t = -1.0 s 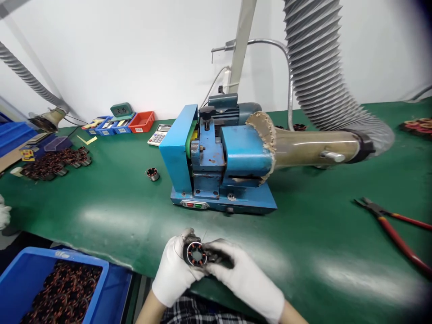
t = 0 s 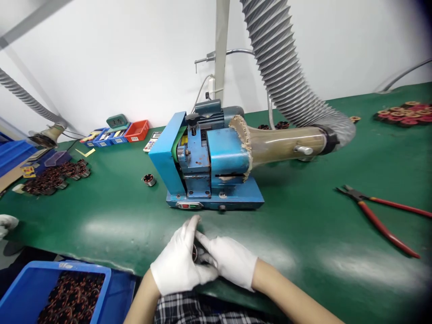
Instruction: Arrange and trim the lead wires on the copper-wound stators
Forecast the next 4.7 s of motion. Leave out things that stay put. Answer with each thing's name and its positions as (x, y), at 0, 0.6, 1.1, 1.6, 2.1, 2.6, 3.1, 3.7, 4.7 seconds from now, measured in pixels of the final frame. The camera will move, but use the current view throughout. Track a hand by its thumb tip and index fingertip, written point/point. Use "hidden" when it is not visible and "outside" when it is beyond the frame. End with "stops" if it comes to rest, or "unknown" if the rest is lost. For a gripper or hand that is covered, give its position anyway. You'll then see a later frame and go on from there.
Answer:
copper-wound stator: (198, 252) (194, 252) (192, 252) (194, 263) (195, 260) (192, 263) (190, 255) (198, 253) (199, 258)
left hand: (210, 271)/(201, 218) (199, 254)/(204, 253) (199, 267)/(194, 235) unknown
right hand: (204, 255)/(191, 232) (228, 226)/(227, 229) (209, 250)/(201, 246) (208, 255)/(213, 264) (209, 251)/(209, 260) (207, 250)/(209, 259) (201, 249)/(199, 254) (206, 256)/(204, 239) (200, 248)/(198, 244)

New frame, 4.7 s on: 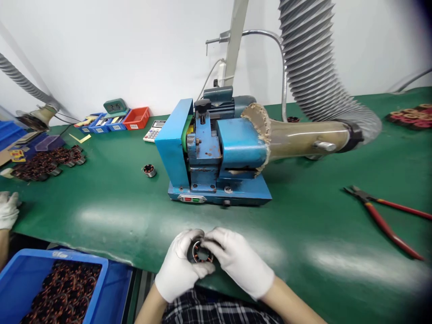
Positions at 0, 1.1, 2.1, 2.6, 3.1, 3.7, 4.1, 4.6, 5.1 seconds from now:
copper-wound stator: (202, 253) (202, 253) (203, 269) (204, 265) (198, 261) (197, 251) (194, 252) stops
left hand: (208, 265)/(201, 233) (211, 266)/(202, 245) (207, 273)/(202, 249) (204, 276)/(202, 244) (203, 270)/(201, 252) (200, 258)/(196, 237) (201, 263)/(194, 234) (203, 263)/(198, 239) (201, 264)/(199, 237)
right hand: (204, 243)/(203, 240) (221, 230)/(218, 228) (222, 255)/(228, 269) (222, 253)/(218, 261) (219, 254)/(220, 265) (220, 258)/(217, 260) (222, 245)/(215, 244) (213, 255)/(220, 268) (212, 258)/(204, 254)

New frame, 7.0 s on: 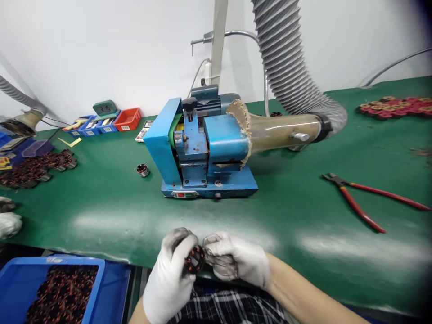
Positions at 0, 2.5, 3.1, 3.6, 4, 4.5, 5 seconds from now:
copper-wound stator: (194, 258) (216, 250) (224, 259) (208, 239) (206, 245) hidden hidden
red-handled cutting pliers: (347, 187) (307, 229) (256, 286) (259, 281) (259, 283) (260, 285) (244, 277)
left hand: (186, 260)/(192, 237) (223, 251)/(224, 237) (225, 257)/(228, 256) (216, 241)/(206, 220) (225, 309)/(234, 276) (217, 249)/(221, 250) (216, 247)/(223, 247)
right hand: (206, 250)/(215, 257) (287, 246)/(278, 238) (254, 297)/(249, 287) (256, 289)/(247, 289) unknown

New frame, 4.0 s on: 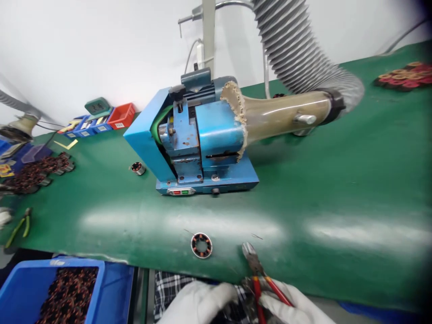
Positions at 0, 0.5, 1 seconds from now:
red-handled cutting pliers: (269, 281) (275, 287) (257, 269)
left hand: (222, 312)/(229, 278) (213, 249)/(218, 249) (213, 246)/(220, 246)

